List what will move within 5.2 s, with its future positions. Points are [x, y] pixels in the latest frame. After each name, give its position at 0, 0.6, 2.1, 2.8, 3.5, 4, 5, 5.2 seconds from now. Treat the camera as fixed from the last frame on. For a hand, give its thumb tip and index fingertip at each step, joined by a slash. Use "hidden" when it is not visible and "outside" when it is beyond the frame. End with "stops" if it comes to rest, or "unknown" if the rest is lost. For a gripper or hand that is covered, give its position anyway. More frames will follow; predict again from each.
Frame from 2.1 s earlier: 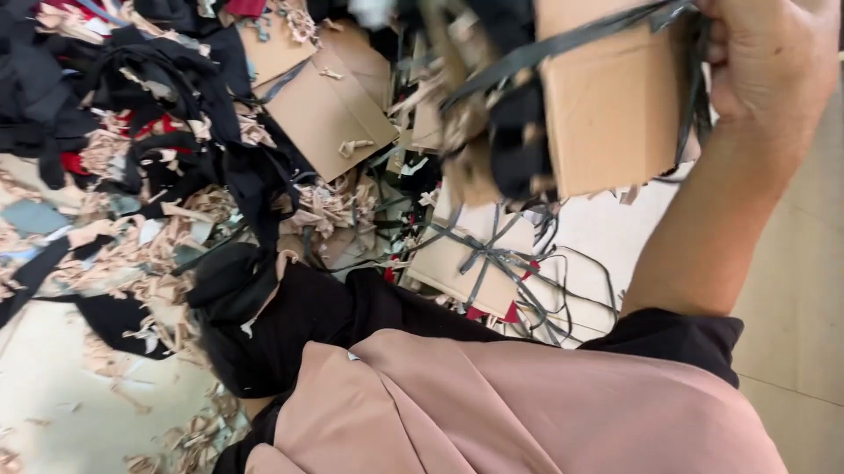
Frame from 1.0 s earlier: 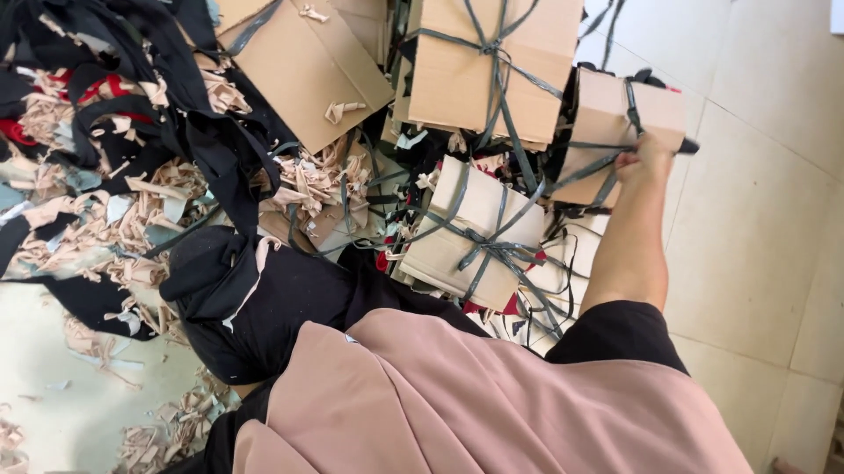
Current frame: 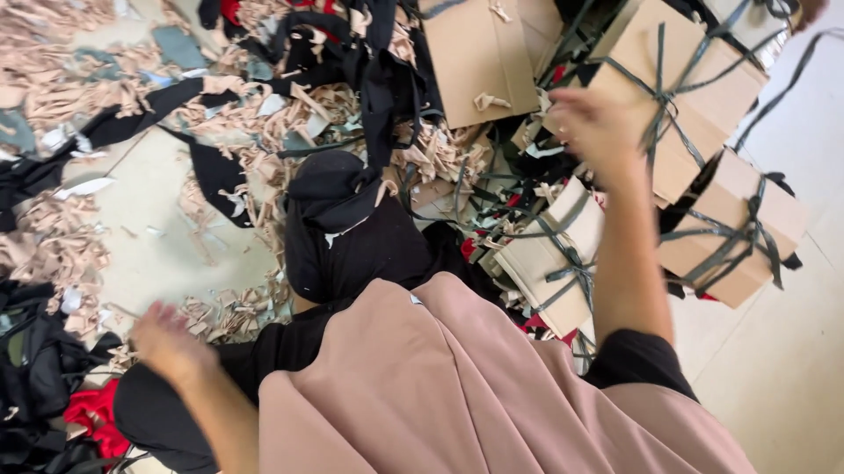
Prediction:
creased brown cardboard sheet: [480, 59] [480, 59] [396, 116] [342, 270] [338, 260] [350, 258] stops
long grey-green plastic strap: hidden hidden hidden hidden [435, 194] [315, 192] [220, 232] [207, 238]
rounded wad of black fabric: [332, 191] [319, 200] [301, 140] stops
left hand: [149, 322]/[155, 305] [297, 200]/[280, 177] [337, 173]/[332, 152] [265, 271]/[240, 258] [398, 205]/[387, 184] [265, 235]/[271, 211] [80, 393]/[31, 399] [161, 321]/[117, 310]
right hand: [556, 116]/[550, 95] [321, 179]/[313, 151] [461, 174]/[442, 186] [337, 212]/[345, 194] [430, 207]/[432, 204] [333, 200]/[319, 206] [288, 106]/[296, 105] [312, 107]/[318, 107]

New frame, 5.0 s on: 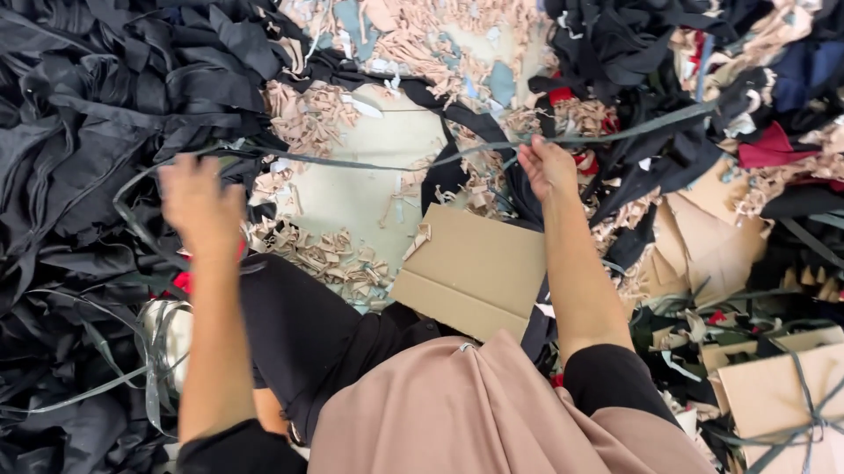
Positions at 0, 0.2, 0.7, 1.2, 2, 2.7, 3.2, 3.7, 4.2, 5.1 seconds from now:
creased brown cardboard sheet: [472, 273] [472, 273] [459, 226] [475, 194] [475, 194] [475, 194] [475, 194] [475, 194] [475, 194] [509, 111]
long grey-green plastic strap: [396, 167] [386, 139] [412, 109] outside stops
long grey-green plastic strap: hidden hidden hidden [637, 215] [644, 189] outside [399, 25] [373, 49] [377, 112] [389, 50]
left hand: [232, 185]/[213, 161] [318, 189]/[306, 156] [336, 182]/[325, 153] [524, 158]/[530, 139] [625, 166]/[626, 167] [99, 102]/[104, 99] [360, 105]/[368, 131] [388, 197]/[384, 203] [367, 160]/[349, 142] [379, 114]/[367, 109]
right hand: [535, 136]/[537, 140] [538, 149]/[539, 152] [458, 152]/[453, 137] [563, 169]/[564, 161] [655, 213]/[650, 222] [828, 39]/[830, 24] outside outside [393, 73]/[392, 79] [554, 77]/[556, 37]

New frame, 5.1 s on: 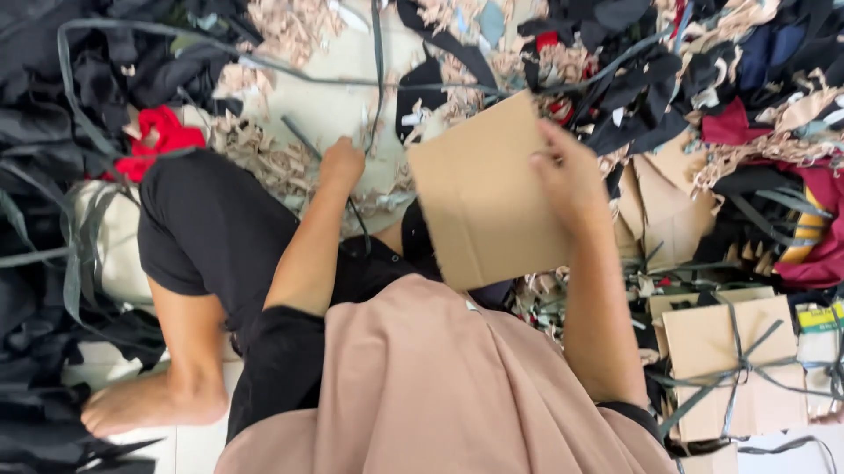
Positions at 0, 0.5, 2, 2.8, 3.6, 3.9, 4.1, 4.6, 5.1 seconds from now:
creased brown cardboard sheet: [491, 192] [470, 132] [393, 122] [424, 142] [462, 160] stops
long grey-green plastic strap: [380, 92] [381, 101] [412, 49] stops
bunch of black fabric strips: hidden hidden [643, 173] [643, 173] [643, 173] [592, 199] [583, 228] [598, 257] hidden
tangle of blue, olive and black scraps: hidden hidden hidden hidden hidden [613, 148] [613, 148] [598, 147] [692, 183]
left hand: [362, 152]/[350, 144] [350, 176]/[346, 173] [348, 191]/[335, 170] [391, 186]/[378, 159] [479, 254]/[475, 224] [473, 238]/[468, 219] [479, 226]/[476, 211] [455, 228]/[458, 211] [443, 214]/[446, 198]
right hand: [537, 160]/[543, 123] [519, 135]/[539, 115] [389, 159]/[404, 131] [399, 186]/[408, 153] [601, 186]/[670, 192] [546, 246]/[551, 239] [570, 297]/[569, 286] [575, 184]/[590, 155] [677, 245]/[688, 229]

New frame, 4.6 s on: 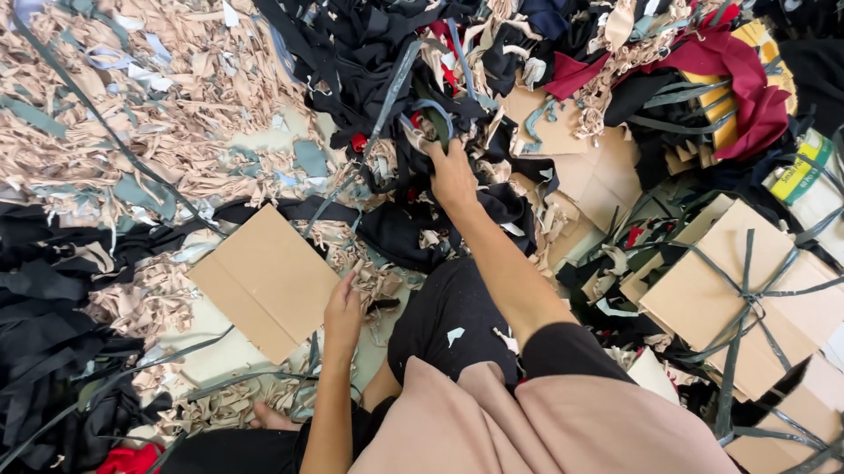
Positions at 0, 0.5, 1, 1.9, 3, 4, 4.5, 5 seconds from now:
tangle of blue, olive and black scraps: [430, 125] [519, 102] [488, 146] [500, 201] hidden hidden hidden hidden
bunch of black and red fabric pieces: hidden hidden hidden [561, 55] [485, 160] [489, 171] [483, 208] [441, 208]
left hand: [356, 290]/[354, 271] [331, 291]/[330, 272] [396, 243]/[381, 217] [488, 145]/[482, 113] [404, 242]/[400, 231] [369, 250]/[365, 231] [423, 254]/[423, 229] [381, 250]/[383, 225]
right hand: [434, 171]/[424, 141] [553, 161]/[547, 143] [545, 119]/[556, 114] [545, 76]/[559, 70] [489, 167]/[496, 132] [488, 125]/[494, 131] [446, 273]/[451, 278] [436, 174]/[438, 170]

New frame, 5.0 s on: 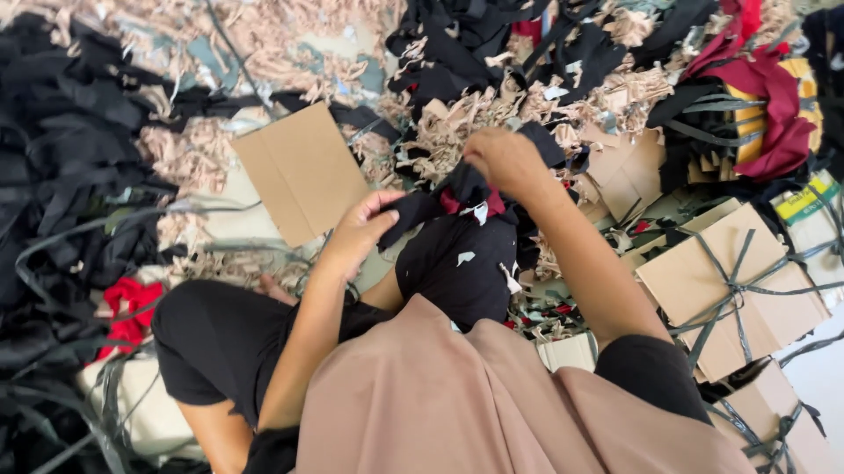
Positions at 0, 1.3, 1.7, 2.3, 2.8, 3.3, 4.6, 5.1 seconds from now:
bunch of black and red fabric pieces: [464, 191] [305, 189] [304, 191] [294, 187] [320, 178] [289, 213] stops
long black fabric piece: hidden hidden hidden hidden hidden [525, 192] [293, 163] [253, 185]
left hand: [399, 217]/[405, 195] [285, 256]/[283, 245] [248, 244]/[249, 234] [315, 228]/[301, 214] [353, 210]/[344, 187] [446, 193]/[442, 174] [275, 199]/[273, 183] [247, 225]/[230, 206]
right hand: [464, 159]/[467, 156] [349, 242]/[345, 238] [293, 241]/[283, 235] [331, 198]/[319, 173] [393, 195]/[385, 180] [549, 178]/[573, 164] [315, 139]/[321, 135] [269, 176]/[258, 143]

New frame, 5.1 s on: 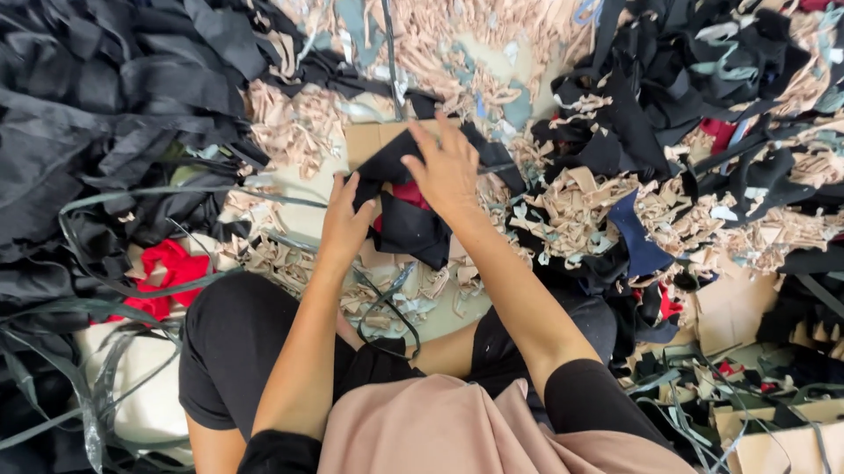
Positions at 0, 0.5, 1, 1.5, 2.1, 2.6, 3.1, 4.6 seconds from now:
long black fabric piece: [389, 161] [396, 143] [383, 155] [383, 155] [383, 155] [358, 197] [354, 220] [360, 217]
clump of beige fabric shreds: hidden [574, 185] [566, 194] [619, 196] [421, 191] [399, 192] [407, 175] [407, 175]
left hand: [371, 201]/[355, 172] [401, 196]/[389, 165] [545, 227]/[554, 177] [599, 207]/[619, 173] [405, 202]/[404, 175] [353, 225]/[340, 201] [335, 208]/[335, 196] [340, 205]/[341, 193]
right hand: [406, 158]/[412, 121] [398, 187]/[396, 149] [553, 219]/[562, 162] [603, 205]/[605, 191] [431, 195]/[422, 177] [400, 165]/[389, 145] [351, 208]/[338, 195] [378, 264]/[375, 247]

